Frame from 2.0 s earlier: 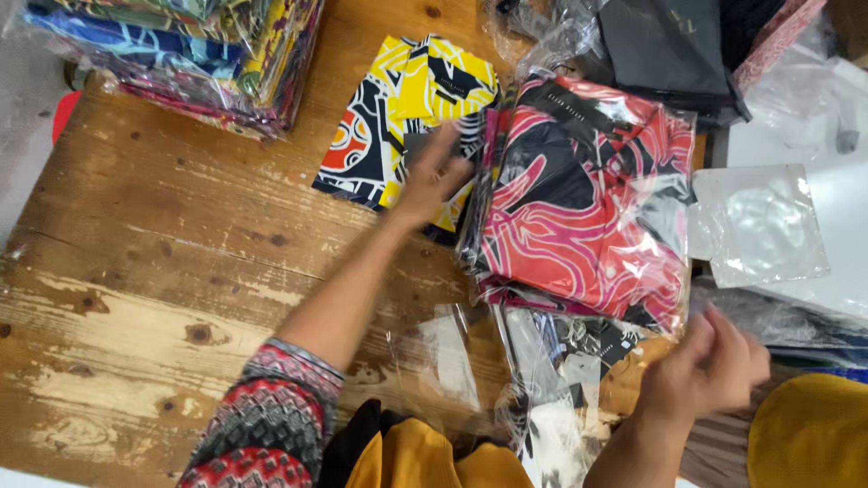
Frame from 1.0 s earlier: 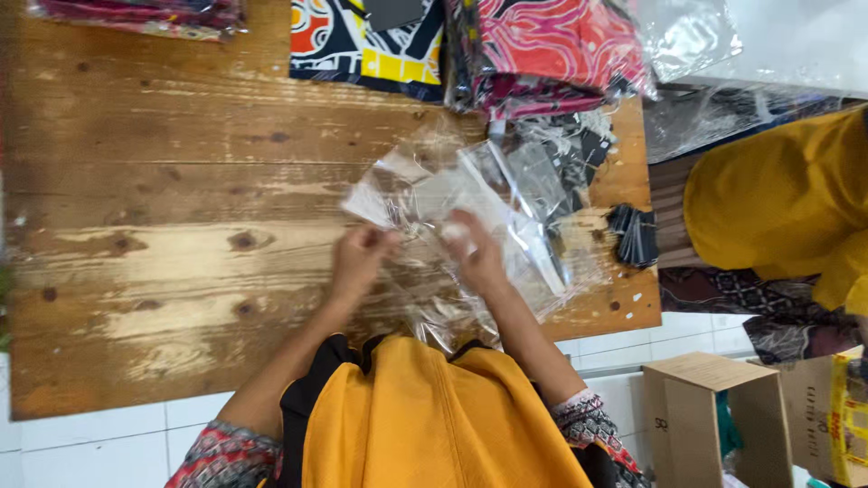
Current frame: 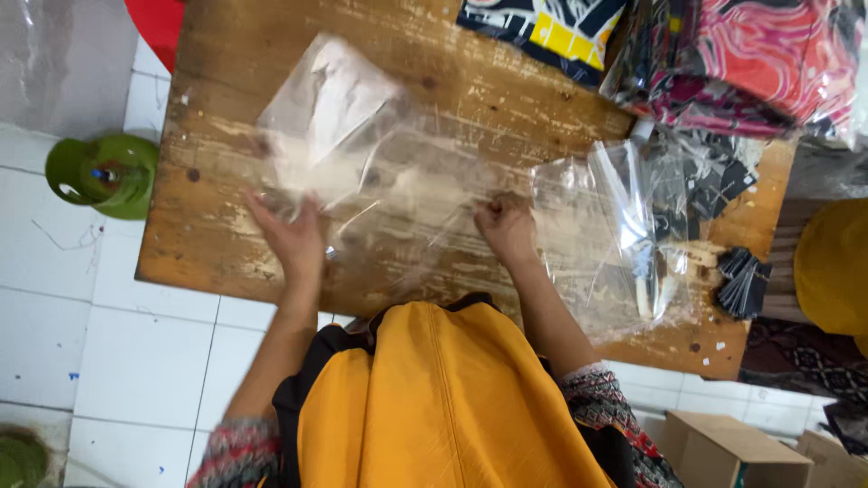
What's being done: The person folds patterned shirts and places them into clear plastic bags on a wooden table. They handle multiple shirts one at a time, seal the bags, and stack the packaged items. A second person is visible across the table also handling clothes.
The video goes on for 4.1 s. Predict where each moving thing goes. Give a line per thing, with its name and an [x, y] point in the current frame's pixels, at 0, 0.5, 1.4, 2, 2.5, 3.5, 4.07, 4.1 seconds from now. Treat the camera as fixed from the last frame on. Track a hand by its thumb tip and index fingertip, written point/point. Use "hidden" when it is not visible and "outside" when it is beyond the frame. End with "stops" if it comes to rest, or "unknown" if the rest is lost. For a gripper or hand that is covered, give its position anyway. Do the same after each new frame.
yellow, black and white patterned shirt: [549, 20] [549, 20] [549, 20] [549, 20] [549, 20] outside outside outside
clear plastic bag: [346, 149] [247, 164] [254, 153] [303, 158] [328, 144] [338, 63] stops
left hand: [319, 199]/[278, 191] [348, 222]/[325, 191] [330, 171]/[329, 156] [359, 162]/[351, 152] [339, 223]/[340, 216] [392, 43]/[412, 63] [417, 103]/[405, 85] [418, 105]/[405, 84]
right hand: [480, 211]/[493, 211] [467, 203]/[480, 201] [363, 167]/[363, 164] [381, 159]/[373, 149] [419, 148]/[421, 121] [487, 142]/[470, 124] [524, 134]/[527, 128] [526, 132]/[529, 128]

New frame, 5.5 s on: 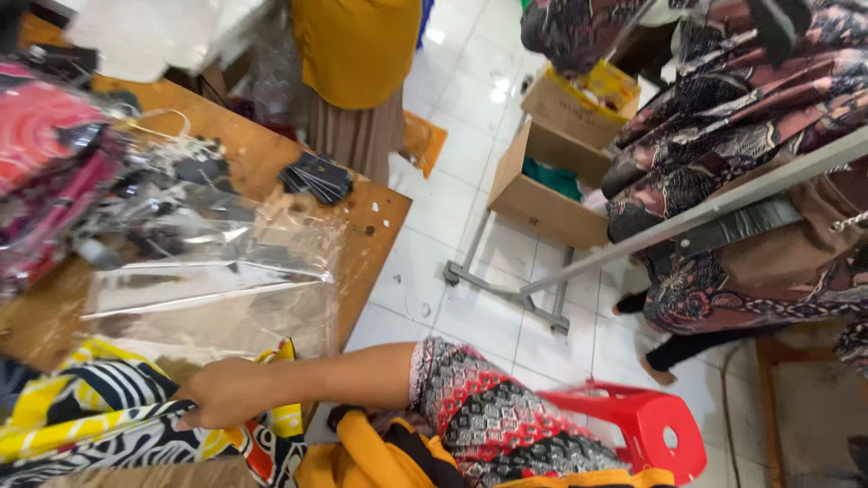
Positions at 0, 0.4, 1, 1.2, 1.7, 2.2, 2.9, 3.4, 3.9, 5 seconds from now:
yellow, black and white patterned shirt: [122, 413] [169, 419] [151, 378] [200, 347] [155, 377] outside outside outside outside outside
right hand: [181, 430]/[179, 414] [213, 448]/[207, 434] [232, 363]/[228, 356] [237, 329]/[242, 323] [194, 357]/[196, 350] outside outside/[130, 482] outside outside outside

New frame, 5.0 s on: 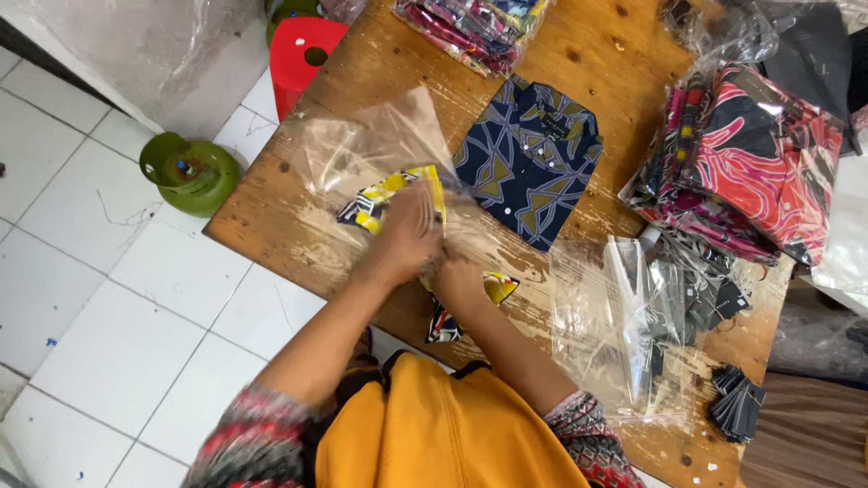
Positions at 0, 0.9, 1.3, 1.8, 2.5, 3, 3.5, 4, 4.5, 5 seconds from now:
yellow, black and white patterned shirt: [420, 244] [420, 250] [425, 252] [431, 278] [447, 250] [451, 307] [451, 305] [452, 307] [417, 286] [408, 248]
clear plastic bag: [377, 163] [394, 191] [410, 196] [423, 228] [447, 221] [455, 269] [455, 269] [457, 277] [428, 283] [411, 249]
left hand: [427, 237]/[429, 197] [363, 221]/[364, 214] [371, 252]/[341, 223] [381, 284]/[368, 270] [372, 245]/[378, 228] [336, 248]/[332, 241] [349, 262]/[353, 252] [326, 240]/[328, 236] [458, 151]/[452, 143] [396, 310]/[408, 276]
right hand: [433, 267]/[433, 246] [464, 243]/[455, 229] [502, 261]/[487, 264] [491, 280]/[483, 286] [537, 267]/[528, 255] [556, 284]/[561, 273] [571, 259]/[561, 281] [562, 292]/[563, 281] [521, 317]/[515, 323] [450, 299]/[461, 269]

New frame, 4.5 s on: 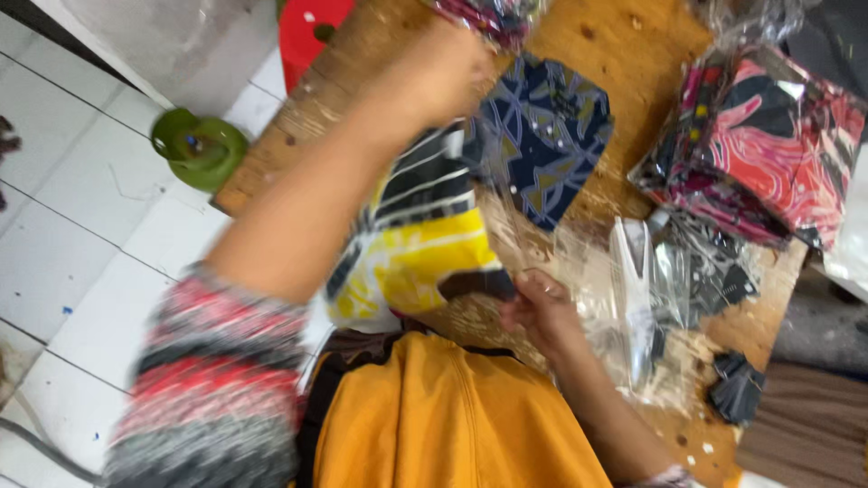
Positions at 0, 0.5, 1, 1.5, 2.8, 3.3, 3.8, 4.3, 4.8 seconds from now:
yellow, black and white patterned shirt: [420, 237] [412, 208] [384, 200] [371, 181] [370, 184] [372, 186] [367, 194] stops
clear plastic bag: [431, 237] [416, 208] [386, 203] [374, 185] [371, 187] [372, 189] [368, 198] stops
left hand: [465, 98]/[460, 90] [398, 267]/[411, 234] [367, 266]/[338, 219] [384, 298]/[375, 296] [383, 290]/[390, 291] [377, 295]/[376, 292] [381, 297]/[371, 293] [384, 310]/[381, 297] [381, 311]/[379, 306]
right hand: [521, 274]/[515, 281] [452, 260]/[464, 230] [457, 239]/[456, 229] [426, 252]/[428, 239] [398, 293]/[397, 287] [730, 259]/[727, 258] [478, 262]/[473, 237] [444, 268]/[437, 256] [472, 252]/[461, 245]

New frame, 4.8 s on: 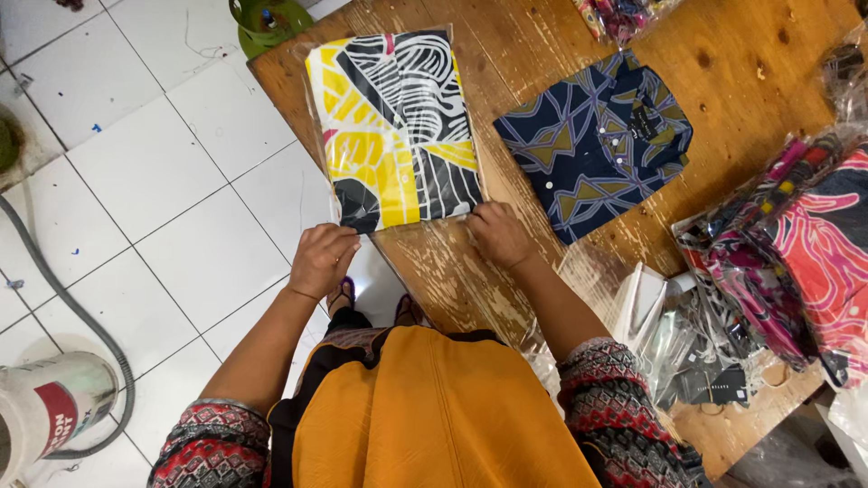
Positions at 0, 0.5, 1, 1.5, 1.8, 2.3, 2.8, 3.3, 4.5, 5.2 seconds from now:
yellow, black and white patterned shirt: [396, 131] [390, 129] [390, 138] [389, 138] [378, 142] [368, 153] [471, 116] [527, 194] outside outside
clear plastic bag: [396, 131] [390, 129] [390, 138] [389, 138] [378, 142] [368, 153] [471, 116] [529, 191] outside outside
left hand: [357, 249]/[357, 244] [364, 259]/[362, 242] [359, 229]/[353, 214] [352, 224]/[344, 225] [335, 222]/[335, 229] [314, 218]/[338, 228] [354, 147]/[363, 114] [424, 159]/[448, 146] outside [791, 282]/[867, 245]
right hand: [474, 235]/[467, 223] [476, 222]/[472, 218] [475, 209]/[473, 201] [470, 204]/[478, 203] [496, 183]/[505, 186] [429, 224]/[436, 186] [563, 220]/[562, 197] [626, 295]/[624, 259] outside outside

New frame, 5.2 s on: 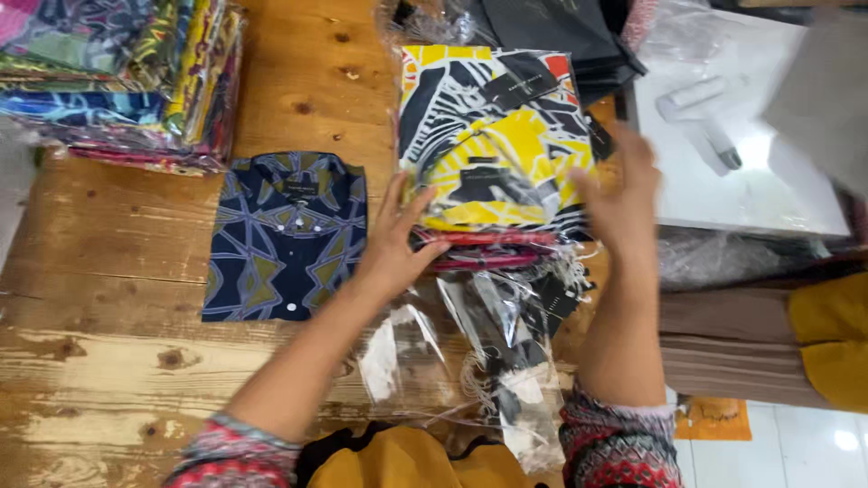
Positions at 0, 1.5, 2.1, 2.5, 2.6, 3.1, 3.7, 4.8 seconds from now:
yellow, black and white patterned shirt: [491, 138] [512, 180] stops
navy and olive patterned shirt: [287, 237] [240, 368] [266, 356] [252, 364] [252, 364] [252, 364] [252, 364] [252, 373]
clear plastic bag: [491, 138] [512, 180] stops
clear plastic bag: [448, 359] [448, 359] [462, 366] [461, 365] [456, 360] [443, 354] [370, 296] [157, 348]
pile of clear plastic bags: [475, 359] [475, 359] [472, 378] [491, 382] [477, 382] [479, 369] [517, 422] [412, 439]
left hand: [445, 245]/[430, 185] [226, 360]/[211, 333] [274, 313]/[270, 306] [421, 364]/[399, 375] [426, 357]/[402, 367] [394, 342]/[388, 333] [308, 288]/[310, 276] [56, 402]/[49, 396]
right hand: [576, 181]/[603, 147] [326, 336]/[323, 306] [471, 372]/[483, 358] [487, 373]/[490, 374] [489, 378]/[490, 377] [509, 358]/[520, 358] [614, 376]/[623, 354] [271, 439]/[263, 408]

